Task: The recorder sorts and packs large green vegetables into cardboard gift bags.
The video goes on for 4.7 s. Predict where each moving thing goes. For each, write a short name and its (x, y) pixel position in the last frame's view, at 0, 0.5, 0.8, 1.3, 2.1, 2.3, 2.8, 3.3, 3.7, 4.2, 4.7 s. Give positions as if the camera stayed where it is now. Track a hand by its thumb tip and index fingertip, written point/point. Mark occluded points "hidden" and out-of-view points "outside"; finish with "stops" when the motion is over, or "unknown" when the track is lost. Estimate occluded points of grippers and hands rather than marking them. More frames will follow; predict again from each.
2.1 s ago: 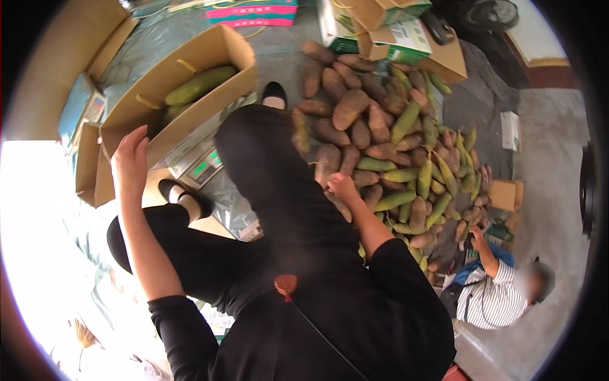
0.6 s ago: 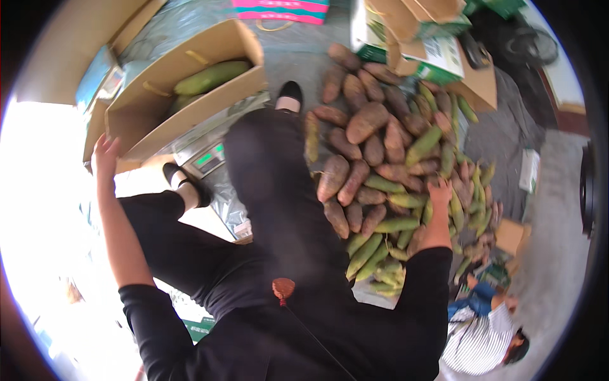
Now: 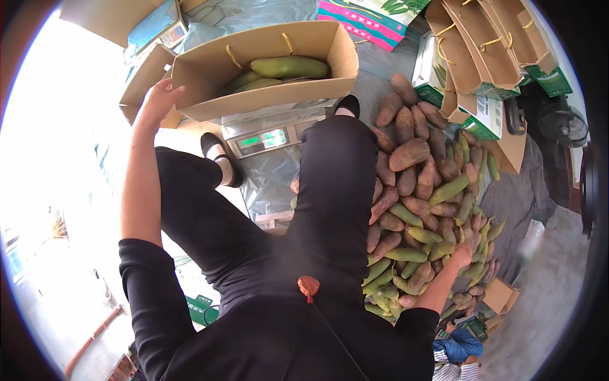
cardboard gift bag with yellow handles: (264, 71) (264, 71) (264, 71) (257, 72) (262, 71) (260, 72) (232, 82) (152, 189) (163, 249) (165, 245) (169, 256)
yellowish green radish with long root: (463, 238) (468, 99) (275, 42) (265, 89) stops
left hand: (185, 87)/(173, 81) (188, 93)/(175, 81) (191, 91)/(179, 80) (184, 90)/(180, 88) (185, 76)/(178, 81) (194, 81)/(183, 96) (174, 112)/(168, 116) (132, 223)/(131, 227) (137, 259)/(135, 260) (198, 268)/(200, 261) (193, 283)/(193, 283)
right hand: (464, 245)/(467, 239) (524, 139)/(520, 117) (295, 5)/outside (339, 26)/(345, 23) (350, 58)/(366, 63) (350, 58)/(365, 60) (317, 44)/(332, 43) (184, 147)/(192, 138) (186, 231)/(195, 227) (214, 91)/(215, 86) (424, 103)/(421, 99)

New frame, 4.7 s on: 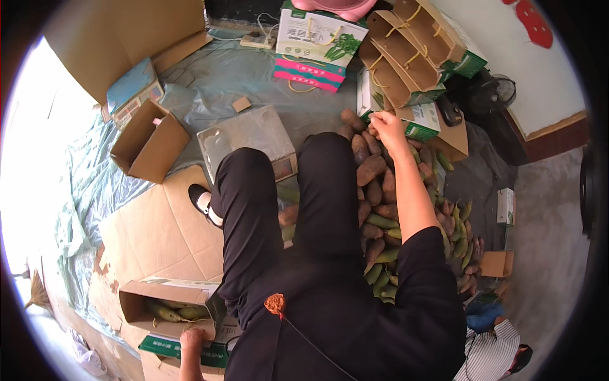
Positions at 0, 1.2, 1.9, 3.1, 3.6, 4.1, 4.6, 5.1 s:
cardboard gift bag with yellow handles: (171, 308) (146, 276) stops
cardboard gift bag with yellow handles: (440, 33) (441, 36) (443, 38) (263, 110) (246, 139) (247, 132) stops
left hand: (201, 333)/(201, 334) (245, 144)/(247, 136) (249, 149)/(251, 141) (159, 115)/(169, 107) (199, 136)/(189, 122) (234, 157)/(236, 150) (222, 140)/(218, 129) (236, 163)/(228, 142)
right hand: (371, 117)/(368, 117) (441, 66)/(462, 72) (462, 71)/(474, 74) (348, 81)/(346, 84) (305, 97)/(305, 103) (357, 153)/(353, 152) (372, 215)/(372, 213) (361, 290)/(361, 288)

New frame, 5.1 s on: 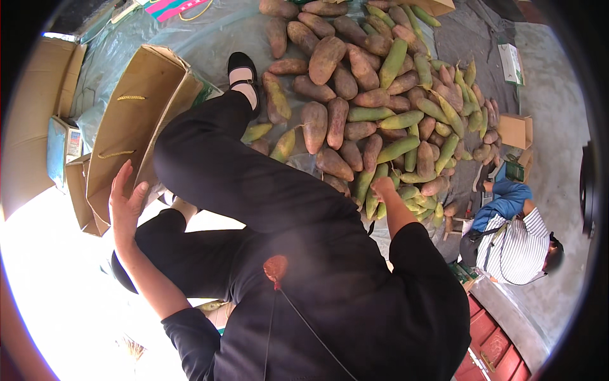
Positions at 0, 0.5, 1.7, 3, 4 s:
long green radish: (376, 189) (376, 189) (374, 111) hidden hidden
left hand: (145, 182)/(128, 162) (154, 181)/(136, 161) (151, 175)/(152, 162) (147, 167)/(146, 155) (145, 172)/(145, 161)
right hand: (375, 193)/(375, 189) (362, 211)/(370, 213) (392, 141)/(393, 136) (369, 81)/(373, 71) (395, 177)/(398, 175)

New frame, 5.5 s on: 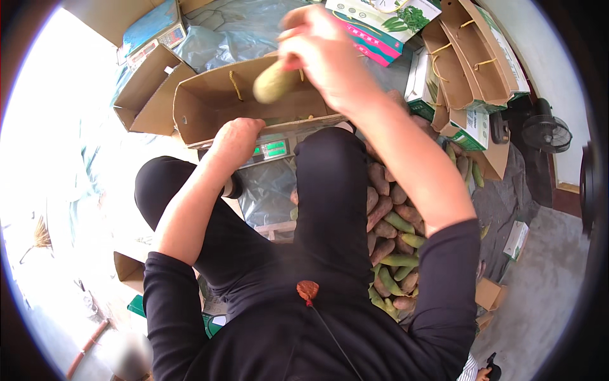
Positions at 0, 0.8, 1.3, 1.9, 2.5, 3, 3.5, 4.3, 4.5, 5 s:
cardboard gift bag with yellow handles: (257, 98) (279, 98) (285, 94) (274, 96) (277, 95) (268, 98) (274, 93) stops
tapered green radish: (275, 81) hidden hidden hidden (286, 121) hidden hidden hidden hidden hidden
smooth green radish: hidden (368, 282) (368, 282) (367, 278) (414, 259) (355, 93) (257, 100) stops
left hand: (257, 133)/(262, 127) (254, 131)/(260, 119) (245, 126)/(249, 113) (248, 130)/(253, 121) (250, 138)/(257, 133) (251, 137)/(257, 132) (247, 127)/(254, 117) (244, 128)/(249, 117) (242, 130)/(249, 120) (243, 133)/(253, 127)
right hand: (289, 43)/(288, 23) (427, 218)/(428, 215) (367, 293)/(369, 293) (352, 284)/(356, 289) (422, 269)/(423, 268) (389, 110)/(384, 94) (413, 126)/(409, 115) (401, 243)/(395, 245) (405, 239)/(397, 241) (416, 240)/(408, 239)

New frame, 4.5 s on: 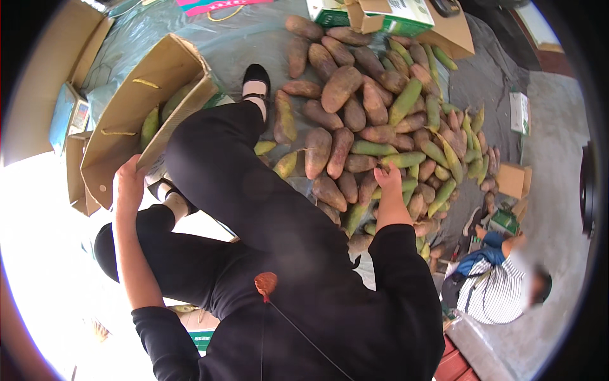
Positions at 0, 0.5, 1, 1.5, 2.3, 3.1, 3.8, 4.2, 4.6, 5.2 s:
cardboard gift bag with yellow handles: (146, 114) (141, 121) (141, 125) (138, 129) (144, 127) (142, 120) (141, 122) (138, 125) (135, 129) (136, 129)
pale green radish: (402, 159) (404, 160) (376, 124) (176, 36) (174, 110) (174, 110) (174, 110) (174, 110) (174, 110) hidden
thick green radish: (405, 185) (405, 185) (405, 185) (405, 185) (405, 185) (391, 186) (389, 182) (391, 156) (326, 15) (136, 143)
left hand: (140, 172)/(140, 160) (140, 176)/(146, 164) (142, 175)/(147, 162) (144, 167)/(148, 157) (142, 167)/(140, 154) (140, 174)/(139, 156) (145, 173)/(144, 159) (140, 182)/(138, 169) stops
right hand: (388, 159)/(382, 163) (401, 153)/(392, 157) (383, 141)/(377, 141) (216, 46)/(214, 39) (379, 103)/(379, 96) (395, 182)/(394, 185) (387, 174)/(402, 177) (387, 153)/(400, 145) (279, 36)/outside (108, 157)/(90, 129)

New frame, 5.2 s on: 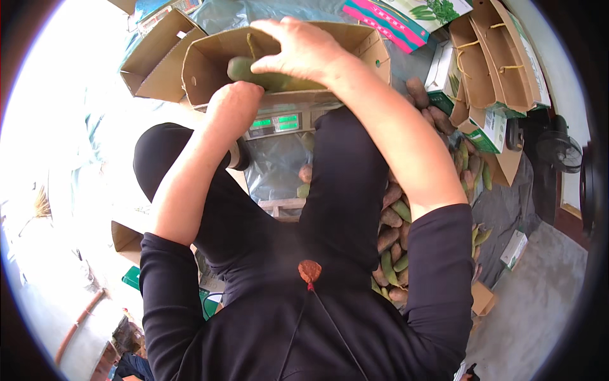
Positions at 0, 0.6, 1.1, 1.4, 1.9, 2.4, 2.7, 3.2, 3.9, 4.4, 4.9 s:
thick green radish: (259, 72) (306, 79) stops
green radish with long root: (401, 210) (401, 210) (401, 210) (403, 212) (403, 212) (402, 219) (414, 209) (404, 68) (309, 65) stops
left hand: (243, 104)/(252, 100) (258, 101)/(261, 90) (254, 109)/(256, 93) (256, 109)/(259, 93) (257, 106)/(257, 91) (261, 110)/(261, 91) (260, 115)/(262, 93) (262, 117)/(264, 94) (263, 114)/(266, 88) (267, 105)/(267, 81) (255, 103)/(262, 79)
right hand: (261, 62)/(262, 23) (441, 180)/(443, 175) (403, 229)/(408, 229) (407, 225)/(419, 219) (406, 227)/(418, 219) (406, 225)/(407, 229) (425, 222)/(423, 223) (433, 97)/(433, 92) (340, 32)/(349, 35) (421, 181)/(420, 178) (362, 240)/(359, 241)

